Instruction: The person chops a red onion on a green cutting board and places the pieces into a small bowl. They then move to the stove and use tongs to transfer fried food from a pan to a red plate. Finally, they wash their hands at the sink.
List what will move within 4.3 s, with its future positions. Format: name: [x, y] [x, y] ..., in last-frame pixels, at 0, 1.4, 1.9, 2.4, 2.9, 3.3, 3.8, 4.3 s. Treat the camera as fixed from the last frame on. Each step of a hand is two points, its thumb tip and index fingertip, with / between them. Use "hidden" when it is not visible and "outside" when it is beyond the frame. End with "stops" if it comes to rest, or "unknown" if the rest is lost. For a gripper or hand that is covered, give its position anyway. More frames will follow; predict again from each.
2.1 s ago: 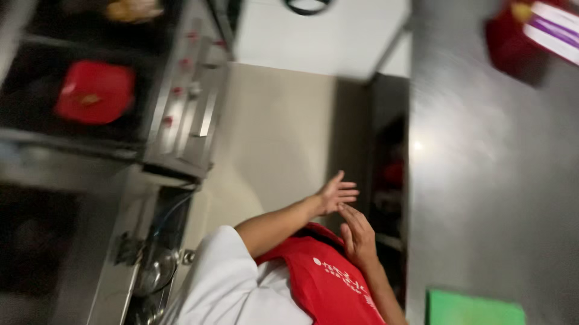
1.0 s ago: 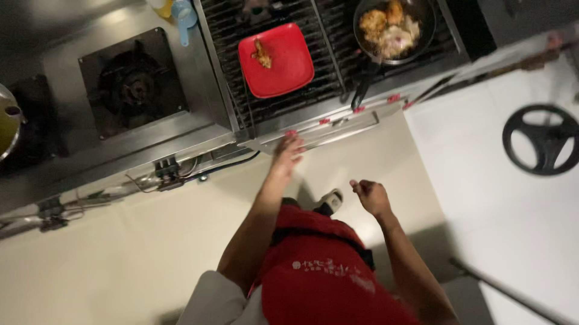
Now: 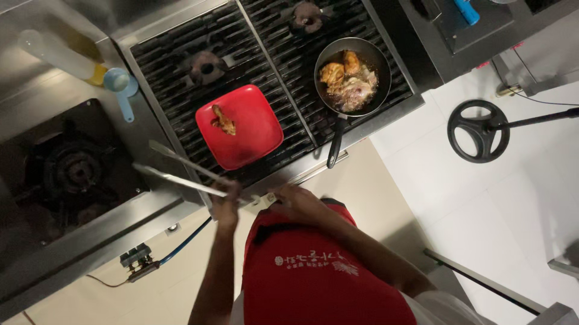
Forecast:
metal tongs: [192, 177] [378, 108] [378, 107] [372, 103] [366, 97] [374, 92] [368, 108] [375, 110]
golden-orange chicken piece: [332, 73] [332, 73] [332, 73] [332, 73] [332, 73] [336, 60] [332, 76] [339, 75]
left hand: [236, 185]/[232, 186] [334, 161]/[330, 155] [333, 161]/[330, 159] [329, 161]/[323, 156] [321, 163]/[319, 160] stops
right hand: [274, 208]/[272, 189] [399, 124]/[398, 102] [395, 127]/[393, 125] [387, 125]/[387, 124] [380, 124]/[380, 115] [387, 120]/[390, 101] [393, 130]/[383, 113] [388, 139]/[394, 119]

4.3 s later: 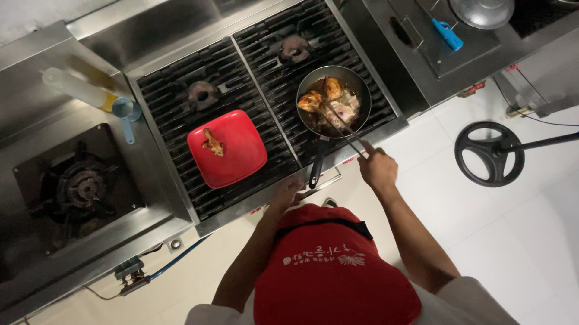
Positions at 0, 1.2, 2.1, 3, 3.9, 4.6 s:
metal tongs: [346, 131] [341, 120] [345, 108] [371, 110] [362, 110] [346, 108]
left hand: [299, 183]/[299, 180] [310, 176]/[313, 176] stops
right hand: [359, 159]/[364, 140] [349, 144]/[355, 129] [355, 135]/[367, 116] [373, 136]/[378, 132] [369, 133]/[370, 128] [354, 138]/[363, 122]

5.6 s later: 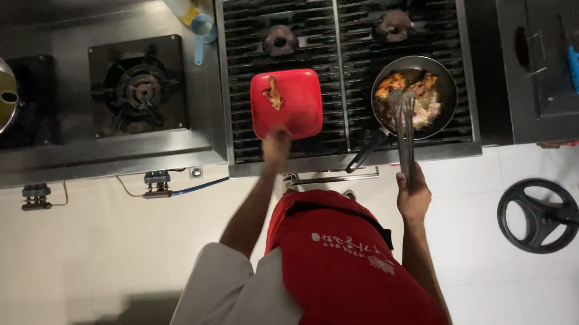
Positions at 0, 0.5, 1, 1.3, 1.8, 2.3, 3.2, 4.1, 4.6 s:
metal tongs: [405, 138] [391, 133] [380, 138] [378, 137] [343, 133] [302, 123] [298, 121] [300, 124] [323, 133]
small white chicken morsel: hidden hidden hidden hidden hidden hidden hidden [271, 110] [315, 133]
left hand: [289, 132]/[287, 132] [283, 106]/[282, 104] [282, 102]/[281, 95] [283, 102]/[283, 93] [270, 111]/[273, 105] [272, 113]/[261, 106] [260, 107]/[262, 102] [268, 118]/[267, 111] [309, 136]/[311, 128]
right hand: [400, 173]/[414, 161] [383, 172]/[398, 162] [375, 175]/[390, 164] [374, 175]/[389, 164] [352, 169]/[364, 153] [319, 154]/[323, 137] [314, 155]/[319, 137] [313, 156]/[321, 138] [333, 165]/[341, 149]

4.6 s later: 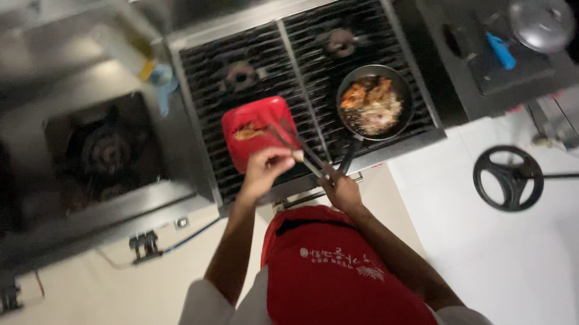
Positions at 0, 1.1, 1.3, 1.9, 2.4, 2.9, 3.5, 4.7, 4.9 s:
metal tongs: [303, 153] [351, 143] [367, 140] [388, 132] [397, 126] [407, 128] [404, 120] [388, 127] [391, 128]
left hand: [292, 161]/[292, 152] [312, 187]/[309, 176] [306, 214]/[305, 210] [280, 216]/[275, 222] [280, 216]/[276, 220] [282, 221]/[278, 222] [283, 225]/[277, 228] [285, 220]/[279, 223] [286, 222]/[283, 223]
right hand: [320, 181]/[324, 164] [363, 179]/[370, 166] [370, 172]/[379, 162] [388, 165]/[394, 159] [395, 158]/[401, 155] [411, 156]/[416, 151] [406, 148]/[412, 145] [390, 155]/[401, 147] [392, 159]/[402, 151]

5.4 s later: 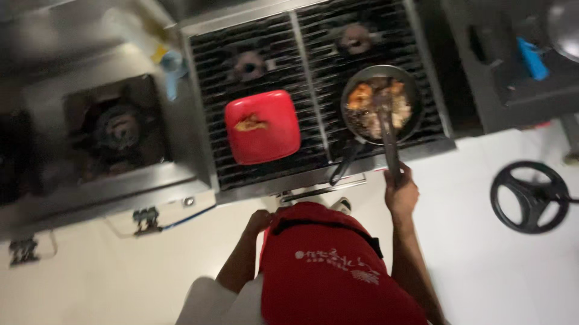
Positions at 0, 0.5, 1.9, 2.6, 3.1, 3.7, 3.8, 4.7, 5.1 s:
metal tongs: [389, 137] [393, 132] [403, 133] [393, 136] [378, 129] [382, 124] [394, 130] [391, 134] [391, 133]
right hand: [386, 172]/[399, 164] [390, 169]/[403, 162] [399, 167]/[410, 163] [392, 168]/[404, 161] [381, 160]/[391, 151] [382, 154]/[395, 143] [393, 163]/[405, 153] stops

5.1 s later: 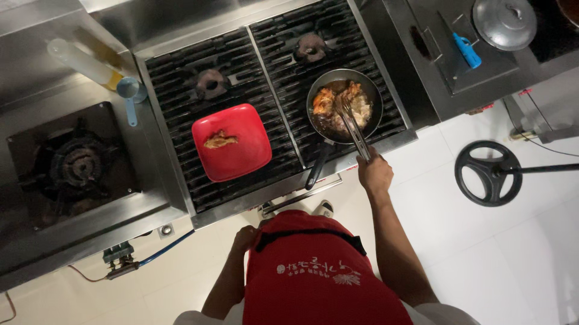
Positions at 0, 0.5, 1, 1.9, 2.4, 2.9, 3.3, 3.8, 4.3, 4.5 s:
metal tongs: [355, 131] [354, 124] [354, 130] [357, 120] [359, 114] [369, 125] stops
right hand: [359, 158]/[369, 146] [360, 155]/[369, 143] [359, 160]/[370, 149] [368, 151]/[377, 138] [376, 146]/[383, 131] [382, 151]/[386, 135] [381, 151]/[386, 136] [383, 154]/[390, 139] stops

